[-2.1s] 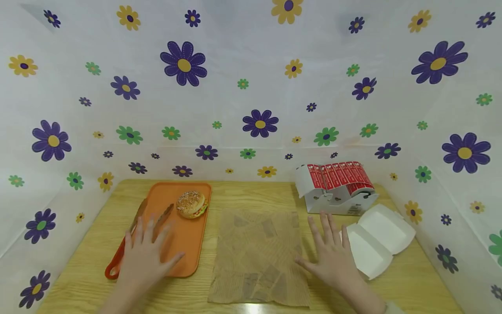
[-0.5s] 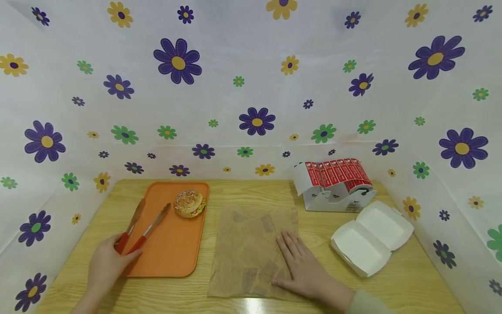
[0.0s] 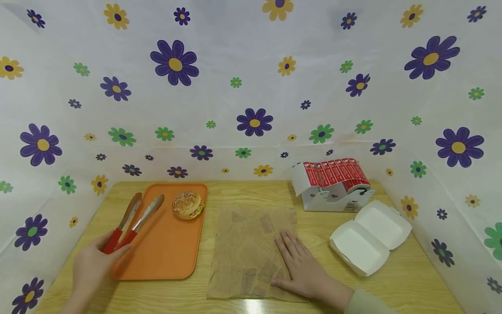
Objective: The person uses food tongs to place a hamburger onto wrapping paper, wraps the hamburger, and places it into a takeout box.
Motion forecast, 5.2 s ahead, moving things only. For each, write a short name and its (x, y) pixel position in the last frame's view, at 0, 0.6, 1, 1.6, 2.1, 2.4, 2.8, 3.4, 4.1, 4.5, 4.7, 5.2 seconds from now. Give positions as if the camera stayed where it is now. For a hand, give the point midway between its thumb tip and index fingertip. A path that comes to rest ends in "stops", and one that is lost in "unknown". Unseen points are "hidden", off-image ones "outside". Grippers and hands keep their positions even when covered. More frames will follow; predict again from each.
red-handled metal tongs: (126, 230) (148, 232) (156, 234) (160, 234) (159, 234) (162, 236) (162, 236) (173, 233) (207, 249) (220, 256) (222, 259) (223, 260)
sesame-bun hamburger: (187, 205) (187, 205) (187, 205) (187, 205) (189, 206) (188, 206) (189, 206) (204, 202) (241, 223) (254, 237) (257, 239) (258, 242)
left hand: (129, 236) (150, 238) (154, 241) (159, 240) (160, 240) (161, 242) (164, 241) (173, 238) (203, 254) (215, 262) stops

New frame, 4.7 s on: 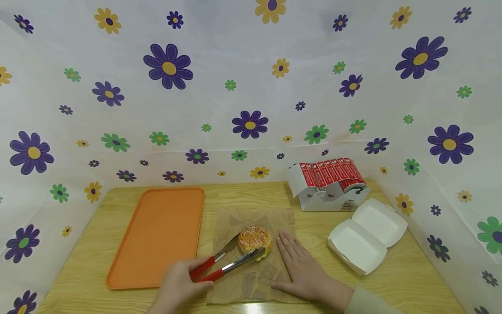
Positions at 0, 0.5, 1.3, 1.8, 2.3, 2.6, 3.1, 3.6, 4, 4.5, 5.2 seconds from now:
red-handled metal tongs: (220, 263) (222, 264) (186, 234) (167, 231) (160, 234) stops
left hand: (215, 269) (216, 269) (183, 241) (165, 236) (160, 239) (161, 239) (159, 229) (181, 215) (201, 210) (217, 211) (221, 213)

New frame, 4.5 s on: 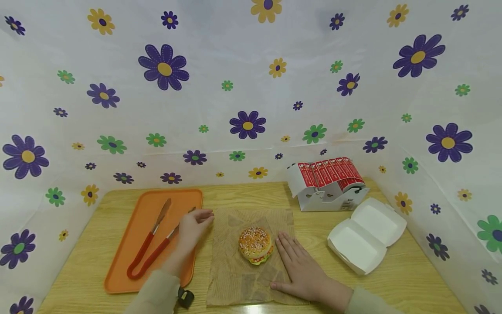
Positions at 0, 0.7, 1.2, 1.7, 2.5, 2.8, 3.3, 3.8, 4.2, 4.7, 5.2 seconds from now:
brown wrapping paper: (253, 256) (253, 256) (254, 256) (255, 258) (259, 261) (260, 261) (261, 261) (262, 260) (263, 259) (262, 256) (256, 254)
left hand: (216, 213) (220, 215) (228, 215) (240, 222) (259, 241) (258, 247) (257, 249) (258, 248) (257, 246) stops

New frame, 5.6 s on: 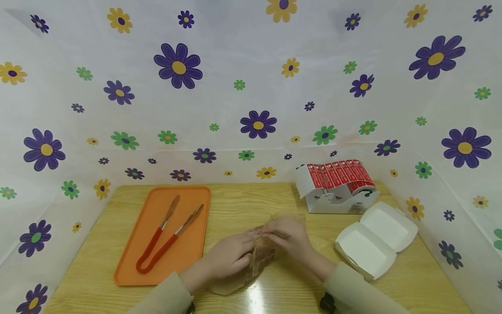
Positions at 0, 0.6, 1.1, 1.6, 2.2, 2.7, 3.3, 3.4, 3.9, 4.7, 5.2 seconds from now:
right hand: (263, 231) (264, 224) (262, 224) (261, 222) (292, 206) (303, 214) (293, 215) (293, 217) (288, 207) (268, 225) (266, 235)

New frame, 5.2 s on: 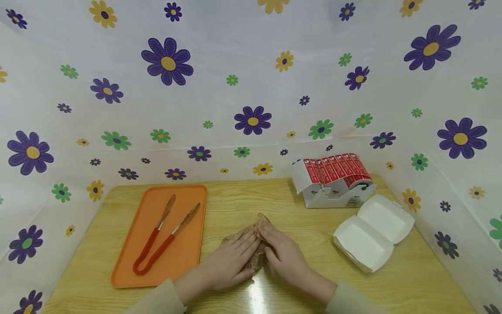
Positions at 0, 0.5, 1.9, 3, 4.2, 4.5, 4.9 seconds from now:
left hand: (260, 250) (256, 246) (230, 255) (249, 230) (264, 226) (263, 227) (262, 223)
right hand: (263, 233) (263, 240) (267, 239) (266, 242) (283, 229) (269, 233) (267, 236)

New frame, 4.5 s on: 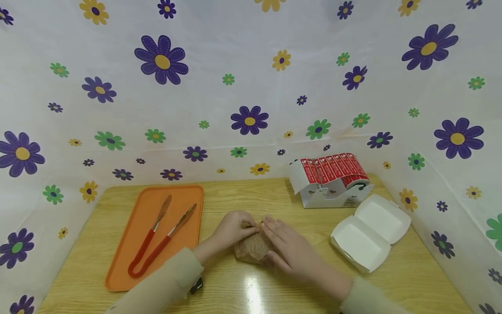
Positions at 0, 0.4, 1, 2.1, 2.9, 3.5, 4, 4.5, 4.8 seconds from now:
red and white sticker: hidden hidden hidden (304, 171) (307, 163) stops
left hand: (260, 227) (259, 224) (258, 246) (260, 257) (260, 257) unknown
right hand: (266, 235) (265, 237) (262, 235) (293, 166) (304, 157) stops

